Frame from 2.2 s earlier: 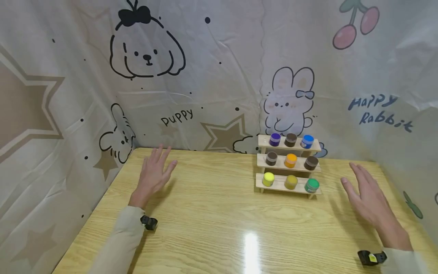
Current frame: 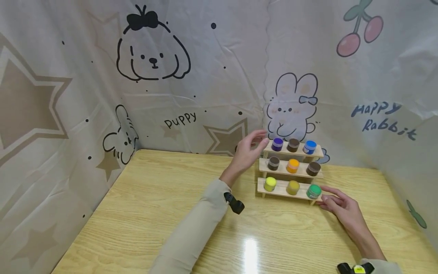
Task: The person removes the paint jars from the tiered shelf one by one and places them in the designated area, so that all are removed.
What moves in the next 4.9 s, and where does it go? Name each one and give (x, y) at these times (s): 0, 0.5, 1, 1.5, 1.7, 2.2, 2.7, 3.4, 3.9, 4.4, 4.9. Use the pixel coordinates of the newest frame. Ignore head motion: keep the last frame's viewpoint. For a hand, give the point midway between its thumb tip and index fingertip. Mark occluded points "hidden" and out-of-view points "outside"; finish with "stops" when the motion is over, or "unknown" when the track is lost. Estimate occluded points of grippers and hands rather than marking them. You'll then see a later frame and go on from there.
purple paint jar: (277, 145) (277, 145) (277, 143) (277, 144) (274, 145) (257, 150) (244, 160) (233, 166) (230, 168) stops
left hand: (266, 136) (278, 138) (278, 141) (277, 142) (274, 142) (258, 149) (245, 159) (234, 165) (231, 167) (231, 167) (230, 163)

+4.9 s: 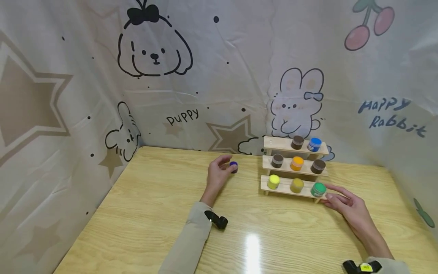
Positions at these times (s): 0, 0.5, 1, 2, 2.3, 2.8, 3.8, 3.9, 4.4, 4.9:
brown paint jar: (297, 142) (297, 142) (297, 142) (297, 142) (297, 142) (297, 142) (290, 142) (288, 143) (273, 146) (257, 150)
left hand: (233, 160) (245, 152) (264, 146) (291, 137) (297, 138) (297, 139) (289, 140) (287, 140) (272, 143) (256, 148)

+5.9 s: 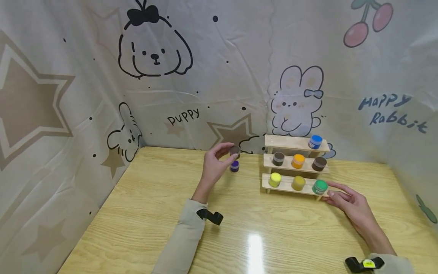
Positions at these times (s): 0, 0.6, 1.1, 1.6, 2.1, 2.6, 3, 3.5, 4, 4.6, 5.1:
brown paint jar: (234, 152) (225, 158) (222, 162) stops
left hand: (235, 150) (225, 156) (222, 159) (221, 162) (221, 162) (225, 155) (237, 152) (259, 148) (282, 144) (302, 140) (311, 139)

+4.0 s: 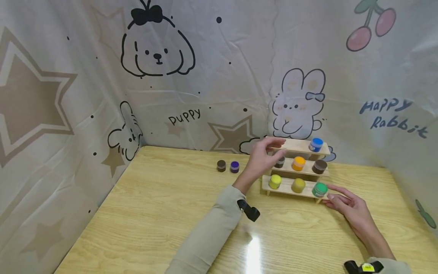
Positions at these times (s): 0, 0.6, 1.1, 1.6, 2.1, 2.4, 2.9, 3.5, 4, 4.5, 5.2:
blue paint jar: (315, 145) (315, 145) (315, 145) (316, 145) (316, 145) (316, 146) (305, 143) (285, 140) (265, 140) (247, 145) (215, 151)
left hand: (283, 146) (303, 143) (311, 142) (313, 141) (314, 143) (312, 144) (302, 141) (283, 138) (264, 138) (246, 143) (214, 149)

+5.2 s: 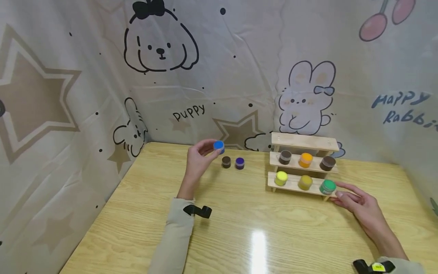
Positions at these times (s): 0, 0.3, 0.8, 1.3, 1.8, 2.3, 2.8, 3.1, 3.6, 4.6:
blue paint jar: (219, 148) (210, 150) (208, 158) (210, 161) stops
left hand: (219, 146) (211, 149) (209, 157) (211, 159) (211, 159) (212, 151) (222, 144) (234, 144) (253, 150) (282, 153)

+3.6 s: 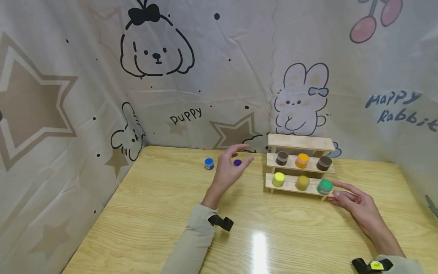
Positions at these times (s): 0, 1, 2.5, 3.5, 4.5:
dark grey-brown paint jar: (282, 158) (282, 158) (279, 160) (255, 168) (236, 178)
left hand: (250, 152) (279, 154) (279, 157) (255, 165) (237, 175)

